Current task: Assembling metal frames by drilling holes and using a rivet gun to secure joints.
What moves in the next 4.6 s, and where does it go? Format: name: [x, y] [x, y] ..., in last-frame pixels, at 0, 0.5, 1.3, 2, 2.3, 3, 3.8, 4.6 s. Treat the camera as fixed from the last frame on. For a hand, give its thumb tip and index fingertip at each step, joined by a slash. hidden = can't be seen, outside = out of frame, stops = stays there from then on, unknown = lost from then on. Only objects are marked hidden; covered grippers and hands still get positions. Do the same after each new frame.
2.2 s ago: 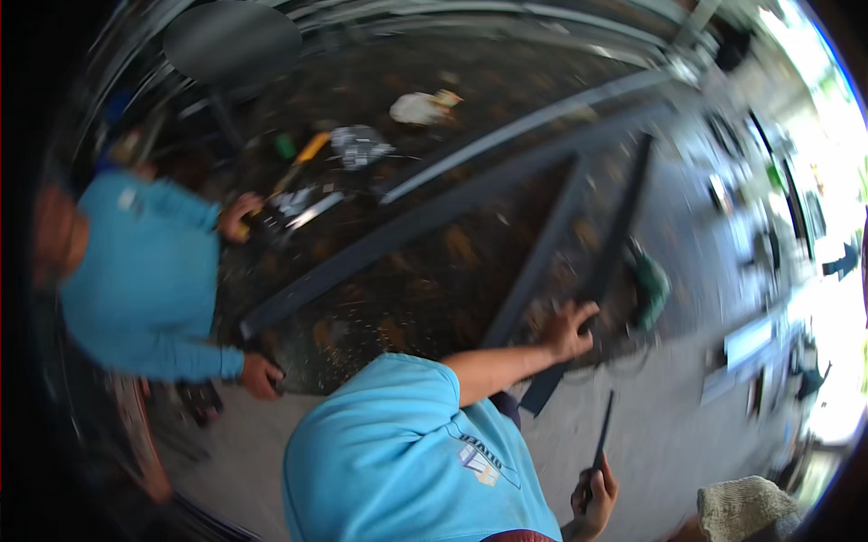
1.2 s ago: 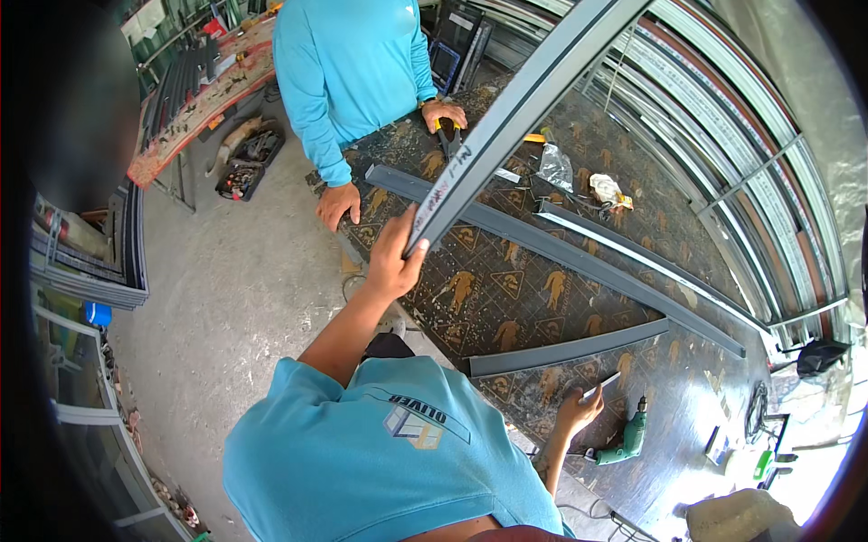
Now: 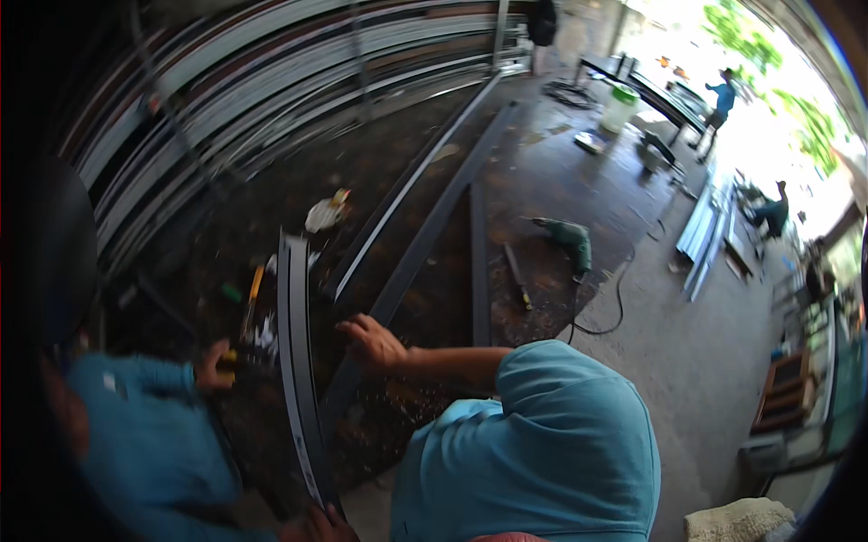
dark grey aluminium frame profile with handwritten mark: [298, 373] [343, 398] outside hidden outside [137, 477] [185, 481] [180, 519]
green electric drill: [570, 240] [570, 240] [570, 240] [566, 239] [596, 235] [463, 379] [413, 395] [406, 391]
left hand: [327, 506]/[303, 499] [320, 508]/[302, 489] outside/[231, 523] outside [223, 525]/[205, 536] [227, 487]/[213, 486] [261, 477]/[258, 478] [260, 488]/[263, 497]
right hand: [356, 349]/[340, 324] [385, 361]/[365, 346] [552, 260]/[570, 238] [578, 250]/[585, 245] [612, 248]/[610, 247] [502, 393]/[491, 354] [443, 398]/[409, 364] [440, 393]/[407, 359]

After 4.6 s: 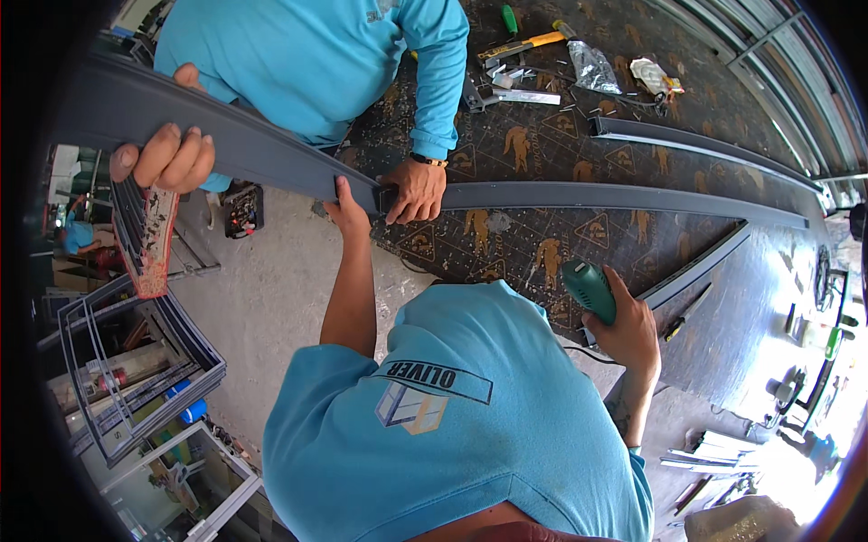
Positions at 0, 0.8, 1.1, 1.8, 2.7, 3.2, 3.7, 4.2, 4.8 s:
dark grey aluminium frame profile with handwritten mark: [217, 133] [219, 142] [221, 149] [230, 105] [241, 112] [239, 124] [244, 143] [258, 143] [279, 149]
green electric drill: [590, 291] [590, 287] [592, 286] [586, 297] [498, 251] [514, 253] [511, 241] [510, 236] [526, 228]
left hand: [338, 175]/[326, 179] [356, 185]/[346, 178] [354, 181]/[349, 175] [356, 152]/[356, 152] [361, 159]/[359, 155] [385, 189]/[378, 174] [384, 201]/[380, 177] [350, 164]/[357, 162] [342, 166]/[347, 162]
right hand: [594, 320]/[612, 267] [594, 316]/[608, 264] [596, 314]/[615, 263] [598, 323]/[610, 277] [510, 288]/[518, 231] [525, 285]/[534, 236] [517, 283]/[537, 235] [521, 264]/[529, 231] [535, 241]/[563, 215]

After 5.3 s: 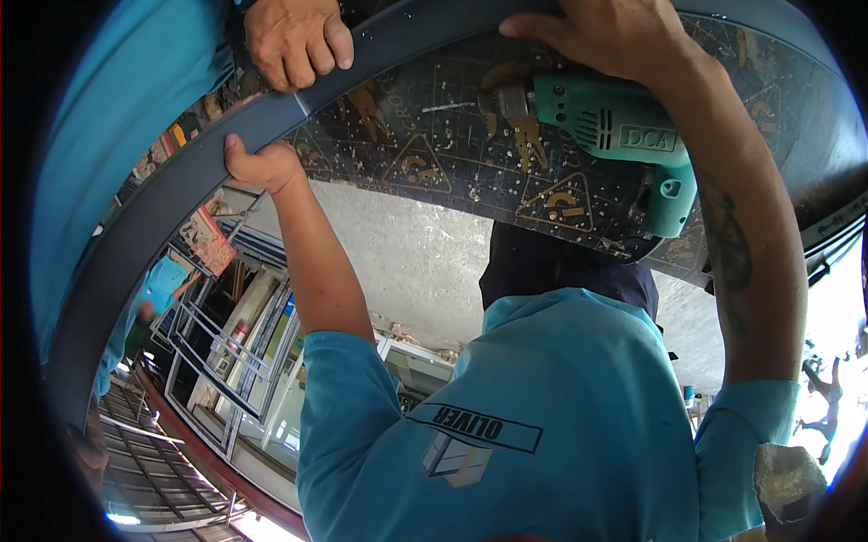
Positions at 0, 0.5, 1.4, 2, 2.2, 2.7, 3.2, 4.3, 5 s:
dark grey aluminium frame profile with handwritten mark: [149, 217] [146, 234] [146, 241] [151, 228] [152, 236] [153, 236] [153, 227] hidden [136, 46]
left hand: [230, 135]/[229, 106] [238, 131]/[247, 108] [328, 123]/[292, 105] [325, 110]/[298, 93] [328, 108]/[300, 90] [326, 109]/[307, 93] [342, 107]/[304, 81] [345, 91]/[279, 62] [344, 88]/[290, 63]

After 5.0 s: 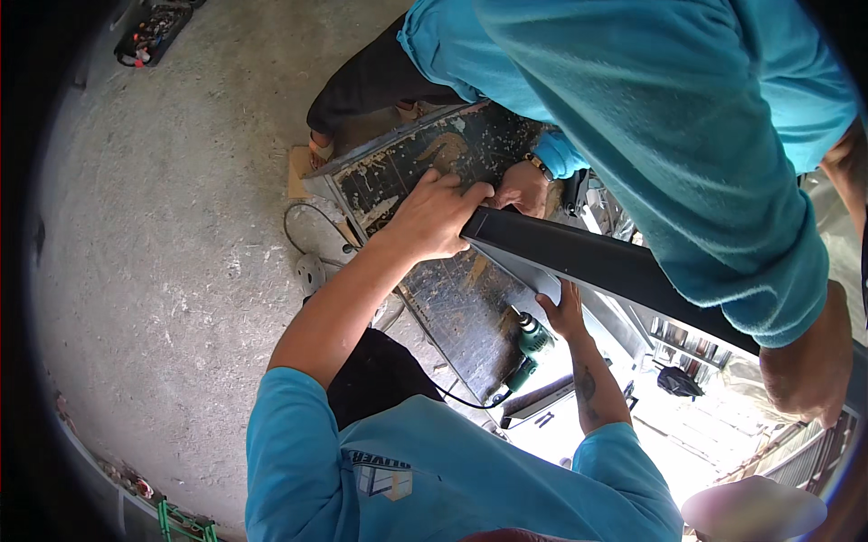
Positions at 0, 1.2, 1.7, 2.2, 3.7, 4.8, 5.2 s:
dark grey aluminium frame profile with handwritten mark: [637, 278] [761, 256] [735, 318] [710, 304] [650, 279] [604, 267] [573, 262]
green electric drill: [532, 343] [540, 303] [524, 295] [531, 295] [554, 300] [560, 305] [562, 305]
left hand: [464, 237]/[485, 194] [440, 232]/[453, 196] [506, 256]/[484, 187] [500, 222]/[472, 187] [500, 232]/[491, 197] [500, 233]/[492, 202] [507, 237]/[491, 204]
right hand: [538, 299]/[559, 267] [543, 332]/[527, 310] [528, 323]/[512, 301] [533, 322]/[515, 298] [543, 334]/[545, 289] [538, 349]/[553, 295] [540, 350]/[556, 296]

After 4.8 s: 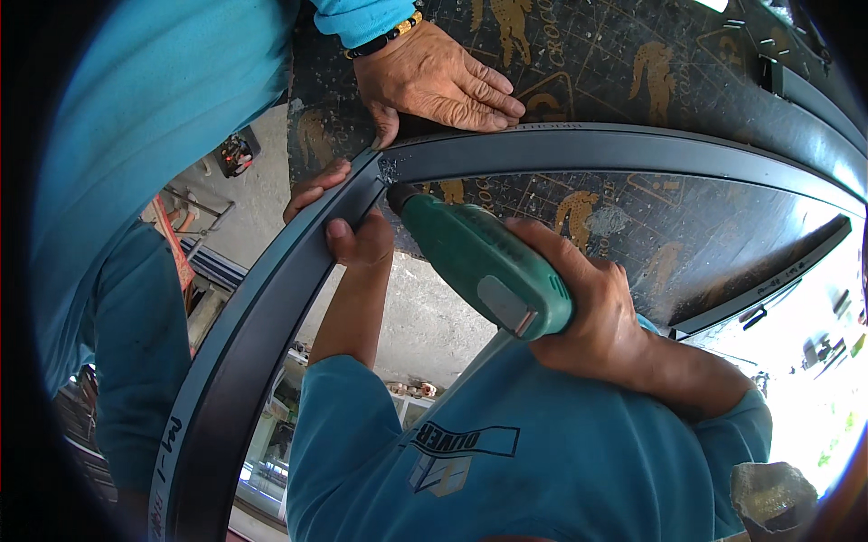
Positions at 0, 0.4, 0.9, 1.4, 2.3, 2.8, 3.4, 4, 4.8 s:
dark grey aluminium frame profile with handwritten mark: [244, 346] [257, 326] [256, 321] [232, 365] outside stops
green electric drill: [486, 264] [479, 266] [472, 252] [509, 201] [687, 247] stops
yellow-handled rivet gun: outside outside outside outside outside outside [817, 303] [468, 272] [466, 246]
left hand: [337, 217]/[318, 187] [337, 223]/[319, 191] [338, 220]/[317, 192] [343, 206]/[316, 177] [425, 254]/[385, 233] [554, 11]/outside [789, 457]/[824, 374] [467, 196]/[474, 193] [433, 162]/[448, 154]
right hand: [527, 312]/[517, 222] [517, 320]/[514, 228] [526, 306]/[500, 209] [527, 251]/[521, 206] [681, 243]/[705, 213] [710, 238]/[729, 217] [711, 282]/[789, 279] [481, 321]/[462, 254] [472, 279]/[450, 255]

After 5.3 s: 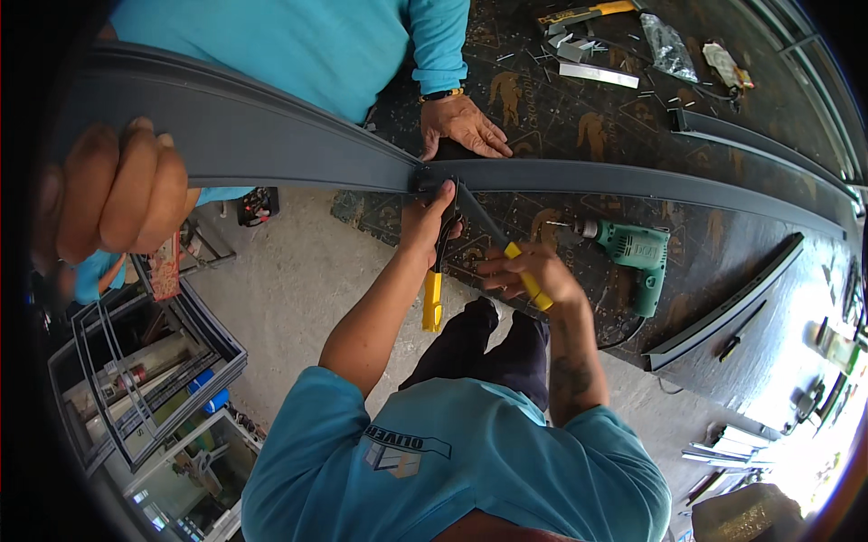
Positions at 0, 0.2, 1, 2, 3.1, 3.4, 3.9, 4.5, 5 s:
dark grey aluminium frame profile with handwritten mark: [231, 133] [231, 133] [231, 133] [231, 133] [225, 12] [216, 17] [246, 141] [217, 176] [229, 189]
green electric drill: [635, 249] [635, 249] [635, 249] [635, 249] [625, 221] [617, 234] [536, 200] [514, 200] [508, 201]
yellow-handled rivet gun: [468, 244] [450, 253] [458, 249] [451, 344] [578, 95] stops
left hand: [453, 182]/[453, 192] [451, 181]/[448, 191] [439, 185]/[441, 195] [396, 232]/[401, 229] [412, 182]/[380, 164] [381, 150]/[379, 138] [373, 168]/[373, 159] stops
right hand: [499, 263]/[482, 258] [449, 288]/[423, 294] [466, 281]/[457, 288] [510, 393]/[517, 382] [639, 246]/[644, 233] [644, 261]/[623, 260] [557, 229]/[540, 217] [530, 222]/[520, 211] [524, 225]/[518, 211]

